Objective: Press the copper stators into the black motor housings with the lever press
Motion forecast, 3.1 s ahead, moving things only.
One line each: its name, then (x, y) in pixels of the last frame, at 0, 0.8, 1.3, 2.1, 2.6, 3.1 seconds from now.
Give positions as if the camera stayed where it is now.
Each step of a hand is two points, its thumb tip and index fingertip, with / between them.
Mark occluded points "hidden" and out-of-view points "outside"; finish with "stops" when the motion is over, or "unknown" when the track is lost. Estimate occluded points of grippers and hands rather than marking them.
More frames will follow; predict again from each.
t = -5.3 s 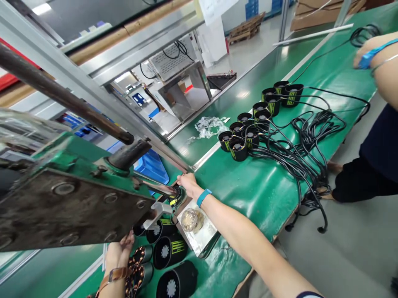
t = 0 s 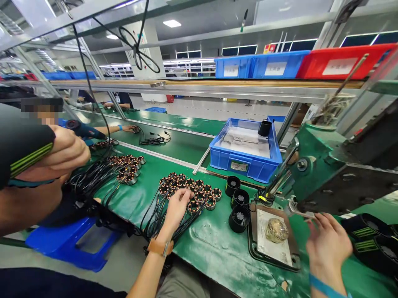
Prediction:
copper stator with cable: (216, 194) (218, 192) (228, 253) (240, 214) (239, 234) (237, 257)
black motor housing: (239, 219) (239, 219) (239, 219) (236, 220) (238, 237) (238, 261)
left hand: (191, 191)/(192, 195) (173, 238)/(178, 235) (175, 274)/(179, 271) (236, 228)/(232, 211) (241, 244)/(233, 223) (246, 270)/(236, 240)
right hand: (327, 208)/(324, 215) (217, 196)/(216, 195) (226, 269)/(227, 257) (239, 222)/(239, 218) (243, 247)/(237, 233) (252, 274)/(242, 258)

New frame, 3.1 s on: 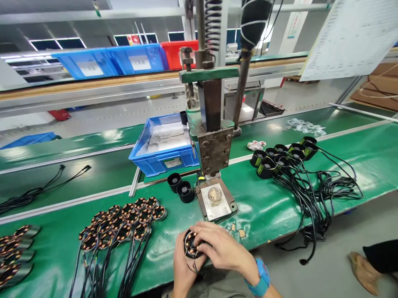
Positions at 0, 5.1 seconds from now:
press lever with wrapped grip: (251, 37) (281, 53)
copper stator with cable: (192, 243) (209, 190)
black motor housing: (192, 247) (209, 192)
left hand: (204, 246)/(192, 229) (222, 189)/(205, 180)

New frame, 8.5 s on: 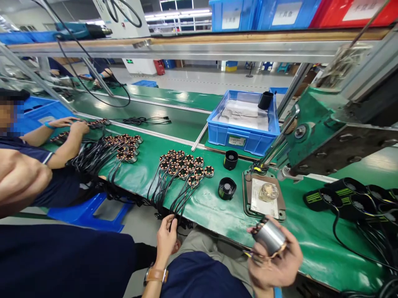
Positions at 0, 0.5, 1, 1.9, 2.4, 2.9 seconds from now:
copper stator with cable: (269, 237) (250, 188) (253, 196) (229, 200) (230, 201) (251, 186)
black motor housing: (227, 189) (227, 189) (231, 199) (229, 202) (229, 204) (253, 188)
left hand: (174, 218)/(172, 216) (222, 198)/(213, 176) (232, 212)/(222, 188) (232, 209)/(225, 193) (233, 213)/(228, 191) (260, 197)/(245, 175)
right hand: (252, 235)/(273, 224) (241, 194)/(251, 177) (245, 199)/(253, 187) (232, 211)/(232, 191) (230, 229)/(227, 219) unknown

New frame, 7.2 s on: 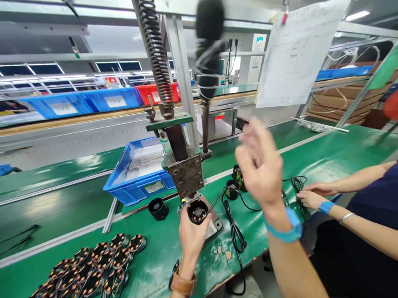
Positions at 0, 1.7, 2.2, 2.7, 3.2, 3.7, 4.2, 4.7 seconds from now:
copper stator with cable: (137, 243) (124, 261) hidden (137, 207) (135, 228) (155, 256) (148, 265) (151, 274)
black motor housing: (158, 209) (158, 209) (158, 209) (158, 209) (153, 231) (168, 258) (164, 263) (165, 270)
left hand: (207, 214)/(191, 204) outside unknown
right hand: (242, 157)/(250, 133) (134, 258)/(139, 255) outside (137, 208)/(147, 205) (148, 225)/(156, 222) (173, 253)/(179, 249) (156, 271)/(157, 268) (173, 279)/(161, 255)

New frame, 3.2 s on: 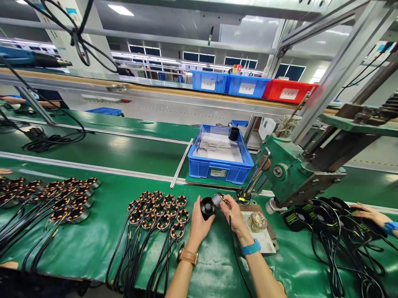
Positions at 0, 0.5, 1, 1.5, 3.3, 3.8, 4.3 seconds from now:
press lever with wrapped grip: outside outside outside outside hidden hidden (371, 284)
copper stator with cable: (218, 201) (247, 242) (222, 239) (222, 249) (274, 215) (277, 216) (285, 214)
black motor housing: (207, 208) (218, 240) (217, 243) (216, 249) (259, 217) (260, 218) (263, 216)
left hand: (210, 215)/(200, 196) (221, 252)/(210, 218) (223, 251)/(215, 229) (226, 258)/(215, 235) (273, 224)/(257, 203) (276, 227)/(260, 205) (283, 223)/(267, 205)
right hand: (220, 204)/(220, 204) (247, 246)/(247, 244) (220, 248)/(221, 246) (229, 265)/(222, 236) unknown

